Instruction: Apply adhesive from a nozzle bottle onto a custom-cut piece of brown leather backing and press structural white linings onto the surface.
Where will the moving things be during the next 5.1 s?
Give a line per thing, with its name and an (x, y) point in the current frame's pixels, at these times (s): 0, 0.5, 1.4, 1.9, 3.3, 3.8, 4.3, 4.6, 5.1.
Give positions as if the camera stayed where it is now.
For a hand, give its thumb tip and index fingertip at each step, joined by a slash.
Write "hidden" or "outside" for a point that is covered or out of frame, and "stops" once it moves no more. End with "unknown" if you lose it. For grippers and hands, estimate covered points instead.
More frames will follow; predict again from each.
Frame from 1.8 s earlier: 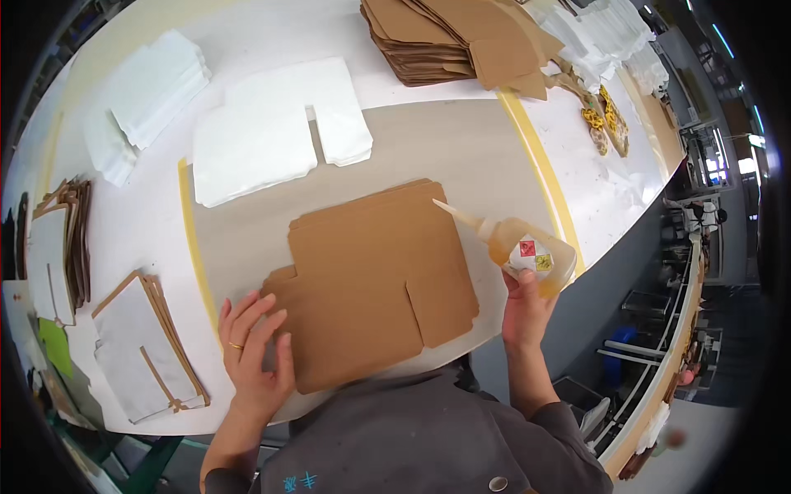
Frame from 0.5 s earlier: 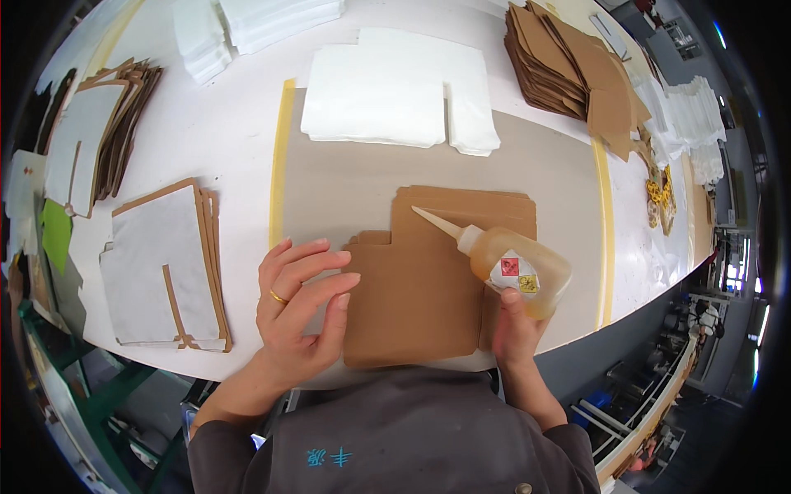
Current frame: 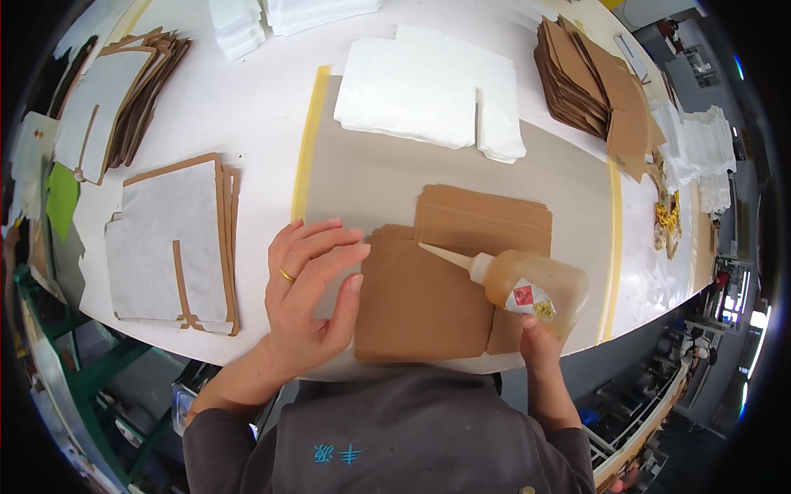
glue bottle with nozzle: (533, 288) (495, 279) (621, 238) (617, 226) (594, 281) (598, 315) (582, 312) (574, 349) (494, 390)
left hand: (342, 276)/(362, 256) (330, 268)/(336, 233) (330, 351)/(318, 321) (325, 344)/(311, 314) (325, 339)/(321, 312) (331, 341)/(329, 319) (329, 345)/(331, 323) stops
right hand: (517, 314)/(547, 265) (482, 311)/(510, 248) (635, 249)/(622, 220) (627, 227)/(619, 204) (594, 295)/(603, 250) (599, 335)/(608, 294) (578, 333)/(592, 286) (577, 370)/(583, 318) (475, 427)/(512, 352)

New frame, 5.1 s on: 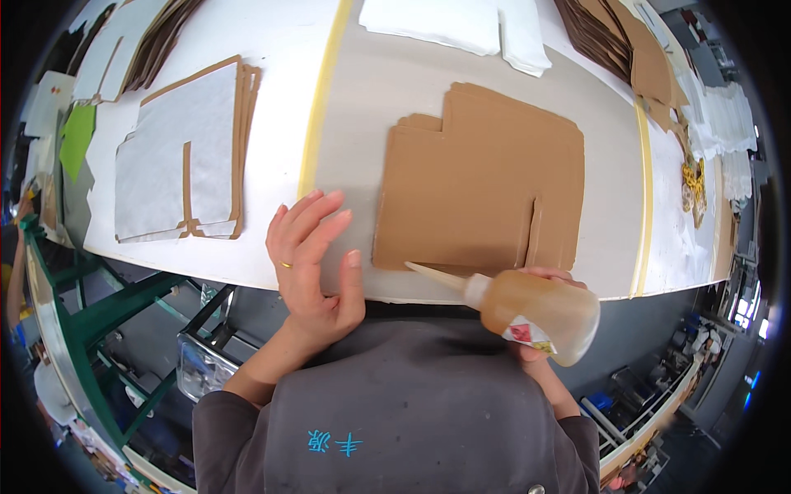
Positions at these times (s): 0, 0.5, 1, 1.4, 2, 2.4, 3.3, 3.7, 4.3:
glue bottle with nozzle: (535, 311) (661, 210) stops
white lining sheet: (451, 19) (451, 19) (451, 19) (452, 11) (462, 19) outside outside (459, 26) (464, 18)
left hand: (340, 251)/(341, 212) (344, 245)/(335, 199) (400, 99)/(392, 36) (435, 17)/outside outside outside outside (384, 31)/(395, 28) (389, 15)/(376, 6)
right hand: (510, 365)/(550, 276) (652, 213)/(660, 209) (420, 58)/(416, 32) outside (534, 67)/(539, 59) outside (573, 32)/(565, 12) (569, 83)/(548, 64) (550, 24)/(550, 27)

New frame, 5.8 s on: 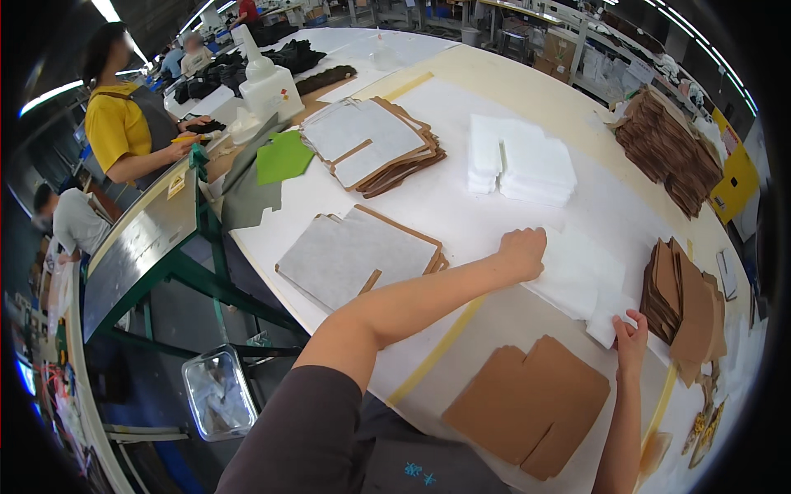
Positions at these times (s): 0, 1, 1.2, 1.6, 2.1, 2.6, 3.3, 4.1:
white lining sheet: (578, 278) (527, 414) (530, 408) (538, 389) stops
left hand: (538, 272)/(531, 250) (463, 398)/(484, 397) (472, 391)/(489, 388) (481, 373)/(497, 367) (483, 375)/(497, 370) (479, 372)/(491, 365) (477, 375)/(492, 365) (473, 371)/(487, 359)
right hand: (618, 316)/(624, 313) (562, 459)/(568, 446) (568, 448)/(574, 433) (576, 427)/(582, 412) (574, 425)/(578, 413) (572, 422)/(576, 409) (575, 424)/(580, 410) (577, 427)/(582, 413)

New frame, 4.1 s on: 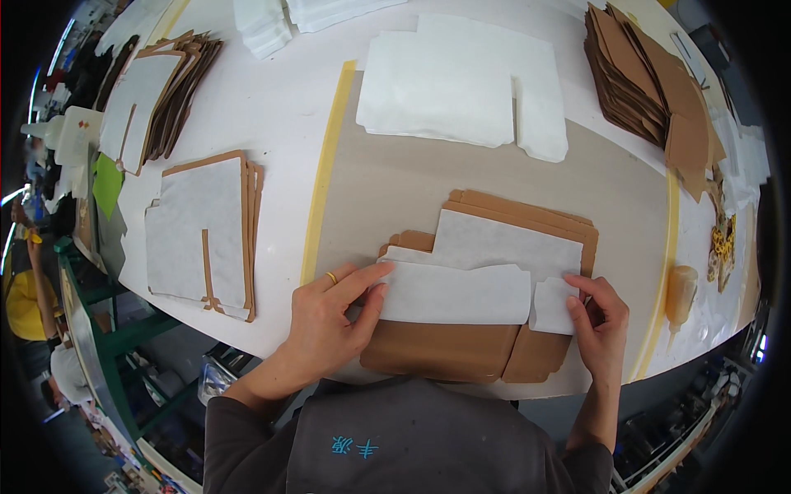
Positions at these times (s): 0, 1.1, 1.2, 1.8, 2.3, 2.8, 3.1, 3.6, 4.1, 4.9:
brown leather backing piece: (482, 287) (482, 287) (482, 287) (482, 287) (482, 287) (482, 287) (482, 287) (482, 287) (481, 278) (208, 223)
white lining sheet: (482, 272) (499, 270) (500, 269) (509, 280) (498, 291) (491, 315) (491, 315) (491, 315) (476, 295) (196, 236)
left hand: (378, 288)/(388, 265) (523, 287)/(558, 262) (524, 286)/(559, 261) (504, 323)/(526, 264) (465, 356)/(506, 270) (449, 364)/(482, 253) (433, 384)/(471, 332) (437, 334)/(441, 251) (390, 343)/(373, 275) (143, 236)/(150, 225)
right hand: (571, 301)/(571, 281) (559, 300)/(564, 280) (559, 301)/(564, 280) (566, 336)/(577, 312) (538, 378)/(532, 364) (536, 344)/(541, 265) (585, 360)/(554, 272) (474, 313)/(490, 232) (521, 214)/(524, 203) (254, 160)/(275, 132)

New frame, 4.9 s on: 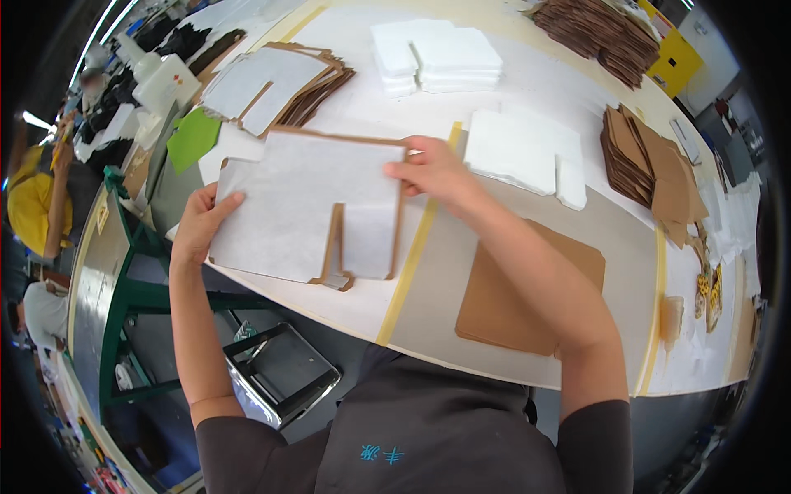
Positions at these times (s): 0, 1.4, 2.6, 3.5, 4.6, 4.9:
glue bottle with nozzle: (671, 319) (632, 333) (593, 298) (565, 288) (653, 263) (645, 291)
left hand: (241, 194)/(245, 191) (438, 362)/(456, 322) (451, 359)/(465, 323) (439, 338)/(452, 315) (426, 331)/(435, 300) (424, 328)/(435, 299)
right hand: (385, 164)/(393, 154) (631, 336)/(642, 326) (587, 301)/(608, 290) (559, 296)/(579, 270) (663, 262)/(657, 254) (654, 285)/(652, 275)

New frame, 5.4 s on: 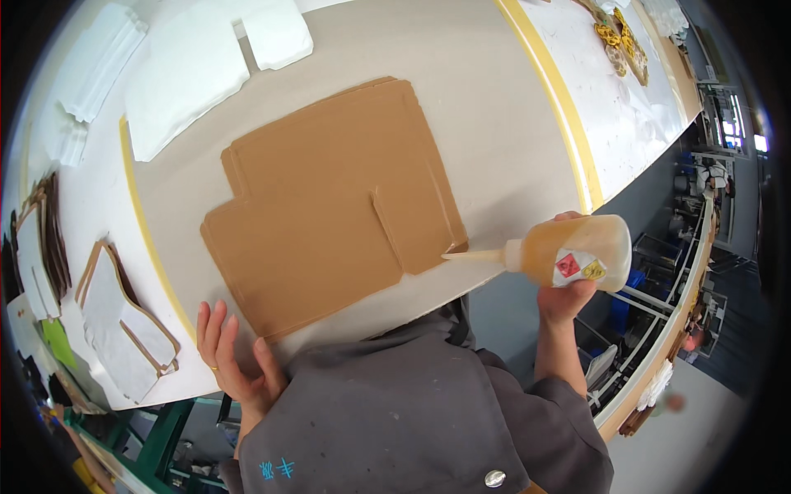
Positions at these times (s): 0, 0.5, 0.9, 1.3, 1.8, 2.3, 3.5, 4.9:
glue bottle with nozzle: (572, 253) (513, 140) (552, 161) (503, 178) (513, 227) (330, 384) (580, 90) hidden
white lining sheet: (213, 64) (213, 64) (213, 64) (213, 64) (213, 64) (213, 64) (205, 59) outside
left hand: (253, 339)/(227, 317) (254, 341)/(231, 319) (259, 341)/(240, 319) (262, 342)/(243, 321) (263, 343)/(240, 322) (261, 348)/(229, 327) (158, 143)/(107, 88) (102, 24)/(120, 21)
right hand: (581, 284)/(580, 212) (536, 191)/(524, 96) (594, 179)/(547, 134) (524, 213)/(539, 149) (541, 254)/(548, 186) (419, 374)/(451, 265) (181, 82)/(196, 79) outside

